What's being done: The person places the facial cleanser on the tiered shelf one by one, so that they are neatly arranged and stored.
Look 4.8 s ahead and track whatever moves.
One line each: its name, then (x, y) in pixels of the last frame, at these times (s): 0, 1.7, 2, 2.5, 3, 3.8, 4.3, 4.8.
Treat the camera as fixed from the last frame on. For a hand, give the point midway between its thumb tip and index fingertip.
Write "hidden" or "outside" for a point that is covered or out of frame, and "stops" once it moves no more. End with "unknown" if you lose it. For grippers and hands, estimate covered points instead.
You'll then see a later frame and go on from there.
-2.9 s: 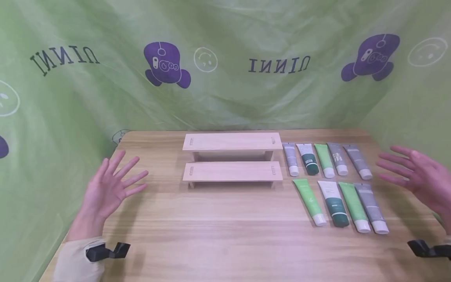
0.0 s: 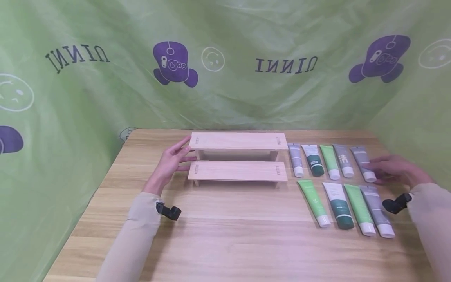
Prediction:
gray cleanser tube with white stripe: hidden hidden (350, 146) (324, 138) (297, 132) (258, 128) (234, 124) (215, 119)

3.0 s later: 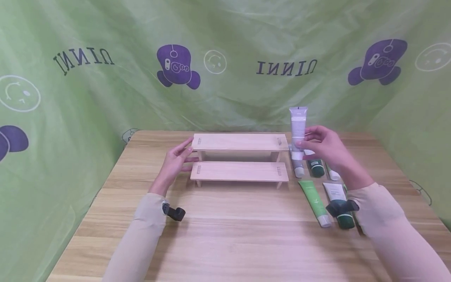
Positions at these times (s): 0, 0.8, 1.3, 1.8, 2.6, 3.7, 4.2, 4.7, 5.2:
gray cleanser tube with white stripe: (298, 132) (259, 129) (236, 124) (217, 120) (204, 119) (198, 123) stops
right hand: (300, 139) (260, 135) (237, 130) (219, 125) (206, 124) (199, 126) (201, 128) (213, 128) (243, 128)

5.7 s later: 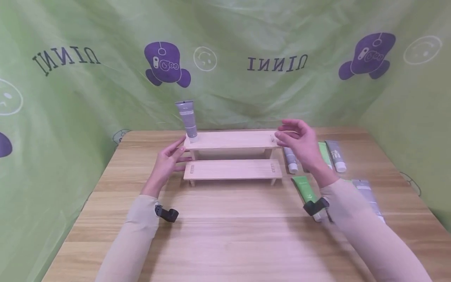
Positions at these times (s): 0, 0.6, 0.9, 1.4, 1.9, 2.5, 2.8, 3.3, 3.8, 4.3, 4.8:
gray cleanser tube with bold lettering: (336, 156) (336, 156) (336, 156) (336, 156) (336, 156) (337, 156) (337, 156) (338, 156) (341, 153) (339, 145) (325, 137)
right hand: (280, 127) (331, 136) (345, 140) (350, 148) (344, 152) (337, 159) (339, 158) (341, 158) (344, 153) (342, 144) (330, 137)

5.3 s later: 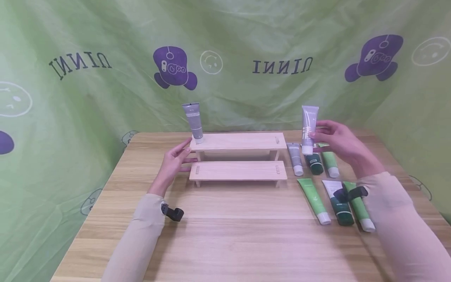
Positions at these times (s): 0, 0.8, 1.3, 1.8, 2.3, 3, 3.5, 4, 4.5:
gray cleanser tube with bold lettering: (309, 129) (269, 122) (246, 120) (231, 118) (220, 118) (214, 120) stops
right hand: (313, 130) (272, 122) (248, 121) (233, 119) (221, 119) (215, 121) stops

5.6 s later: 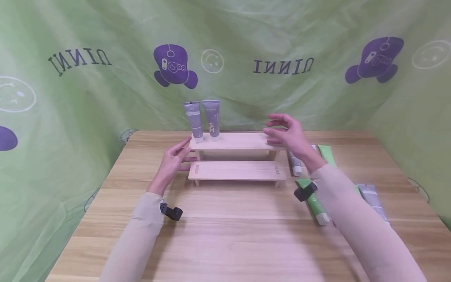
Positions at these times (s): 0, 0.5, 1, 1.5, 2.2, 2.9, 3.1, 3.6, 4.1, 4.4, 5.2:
light green cleanser tube: (327, 157) (327, 157) (327, 157) (327, 157) (327, 157) (329, 161) (328, 161) (328, 161) (327, 160) (327, 155) (315, 138)
right hand: (267, 123) (309, 132) (333, 143) (339, 150) (336, 156) (333, 158) (332, 158) (332, 158) (331, 156) (330, 152) (316, 131)

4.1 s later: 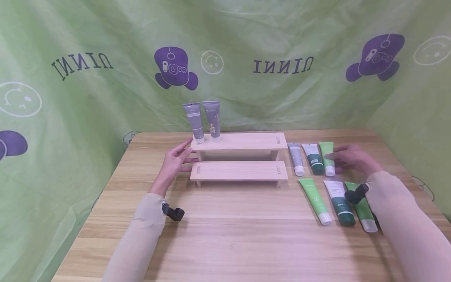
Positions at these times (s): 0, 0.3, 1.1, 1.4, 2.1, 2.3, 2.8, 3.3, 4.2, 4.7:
light green cleanser tube: (328, 158) (327, 154) (314, 136) (303, 131) (278, 123) (270, 121) (254, 119) (244, 120) (234, 122) (233, 122)
right hand: (333, 155) (332, 151) (317, 130) (306, 125) (281, 119) (273, 117) (257, 115) (248, 116) (237, 118) (235, 119)

